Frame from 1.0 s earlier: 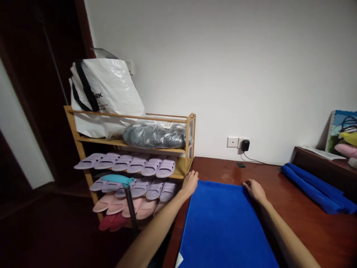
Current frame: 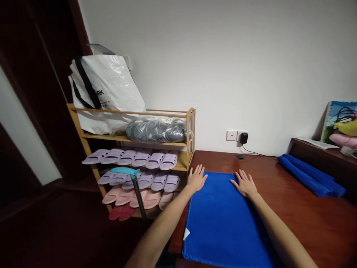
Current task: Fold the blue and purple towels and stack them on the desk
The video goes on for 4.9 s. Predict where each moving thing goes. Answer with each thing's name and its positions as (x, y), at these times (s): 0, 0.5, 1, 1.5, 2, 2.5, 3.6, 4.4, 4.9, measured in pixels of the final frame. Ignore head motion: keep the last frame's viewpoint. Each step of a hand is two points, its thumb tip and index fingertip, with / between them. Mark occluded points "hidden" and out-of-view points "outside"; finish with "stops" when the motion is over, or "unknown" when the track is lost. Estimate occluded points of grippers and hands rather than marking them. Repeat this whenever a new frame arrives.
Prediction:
blue towel: (222, 209) (219, 205) (221, 206) (216, 181) (214, 166) (212, 164) (216, 167) stops
blue towel: (303, 177) (303, 177) (303, 177) (303, 177) (303, 177) (303, 177) (293, 185) (247, 222) (239, 243)
left hand: (207, 175)/(205, 169) (213, 223)/(214, 200) (206, 260)/(215, 225) (209, 213)/(210, 195) (208, 193)/(208, 181) (206, 186)/(207, 178) (204, 184)/(204, 176) outside/(256, 230) (204, 260)/(214, 224)
right hand: (231, 180)/(236, 172) (229, 225)/(230, 202) (238, 258)/(238, 224) (227, 209)/(231, 193) (220, 191)/(224, 180) (222, 186)/(224, 176) (287, 200)/(297, 210) (256, 232)/(252, 214) outside/(246, 248)

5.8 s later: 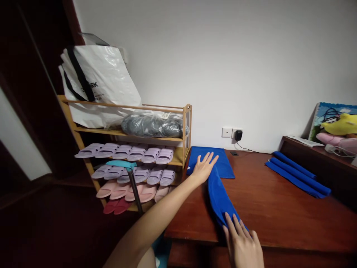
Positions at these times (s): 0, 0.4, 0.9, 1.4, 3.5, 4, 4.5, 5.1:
blue towel: (221, 201) (223, 212) (210, 207) (206, 216) (237, 214) (240, 213) (240, 209) (234, 202)
left hand: (205, 169)/(216, 159) (211, 201)/(212, 183) (219, 238)/(224, 232) (204, 215)/(203, 209) (185, 187)/(187, 181) (183, 180)/(184, 174) (184, 180)/(182, 176) (179, 172)/(178, 177)
right hand: (227, 231)/(226, 215) (244, 209)/(236, 209) (229, 220)/(230, 213) (216, 205)/(216, 208) (285, 190)/(284, 192) (276, 195)/(278, 188) (287, 190)/(286, 189) (293, 185)/(293, 190)

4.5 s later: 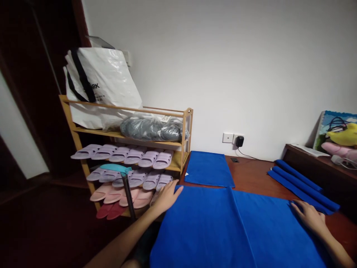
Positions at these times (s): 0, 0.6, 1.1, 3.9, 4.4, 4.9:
blue towel: (240, 226) (234, 220) (231, 214) (244, 224) stops
left hand: (181, 187)/(180, 183) (177, 179)/(175, 184) (178, 174)/(177, 178) (172, 255)/(186, 235) (194, 250)/(201, 224) (193, 250)/(200, 223)
right hand: (292, 204)/(291, 202) (299, 199)/(298, 203) (297, 194)/(293, 195) unknown

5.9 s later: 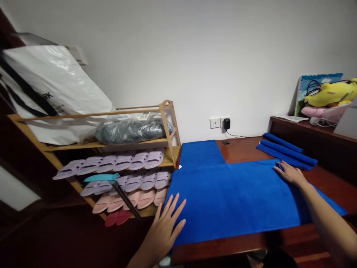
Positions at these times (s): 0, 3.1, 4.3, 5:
blue towel: (237, 197) (243, 168) (211, 204) (216, 198)
left hand: (183, 220)/(187, 200) (191, 123)/(189, 119) (135, 140)/(134, 132) (183, 156)/(181, 157)
right hand: (274, 167)/(277, 163) (311, 123)/(317, 118) (310, 138)/(320, 134) (237, 150)/(241, 153)

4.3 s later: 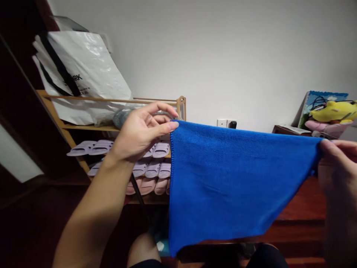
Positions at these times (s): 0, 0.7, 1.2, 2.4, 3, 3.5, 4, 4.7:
blue towel: (231, 182) (219, 190) (217, 189) (218, 189) (217, 184) (217, 184) (217, 183) (218, 187)
left hand: (180, 124)/(177, 118) (193, 150)/(191, 150) (194, 150)/(193, 150) (205, 160)/(205, 154) (215, 168)/(215, 160) (212, 201)/(217, 185) (212, 183)/(213, 171) (209, 184)/(210, 173)
right hand: (315, 142)/(322, 140) (243, 150)/(246, 153) (237, 152)/(237, 154) (222, 160)/(224, 154) (225, 207)/(218, 190) (237, 208)/(232, 187) (225, 187)/(222, 174) (234, 189)/(235, 175)

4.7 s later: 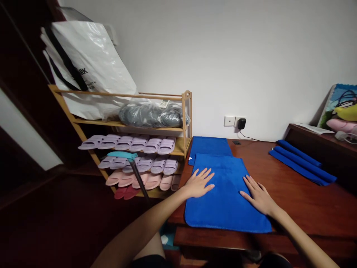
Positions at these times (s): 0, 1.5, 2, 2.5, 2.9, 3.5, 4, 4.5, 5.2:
blue towel: (211, 147) (210, 156) (212, 171) (212, 171) (212, 171) hidden hidden hidden hidden
blue towel: (224, 188) (222, 204) (223, 220) (226, 218) (225, 216) (232, 195) (224, 189) (215, 180) (214, 185)
left hand: (215, 185)/(215, 174) (212, 176)/(209, 167) (209, 203)/(210, 188) (194, 188)/(192, 185) (184, 183)/(180, 183) (165, 141)/(162, 141) (178, 127)/(173, 130) (189, 132)/(185, 136) (190, 152)/(190, 152)
right hand: (242, 193)/(243, 177) (235, 178)/(237, 167) (246, 207)/(244, 189) unknown

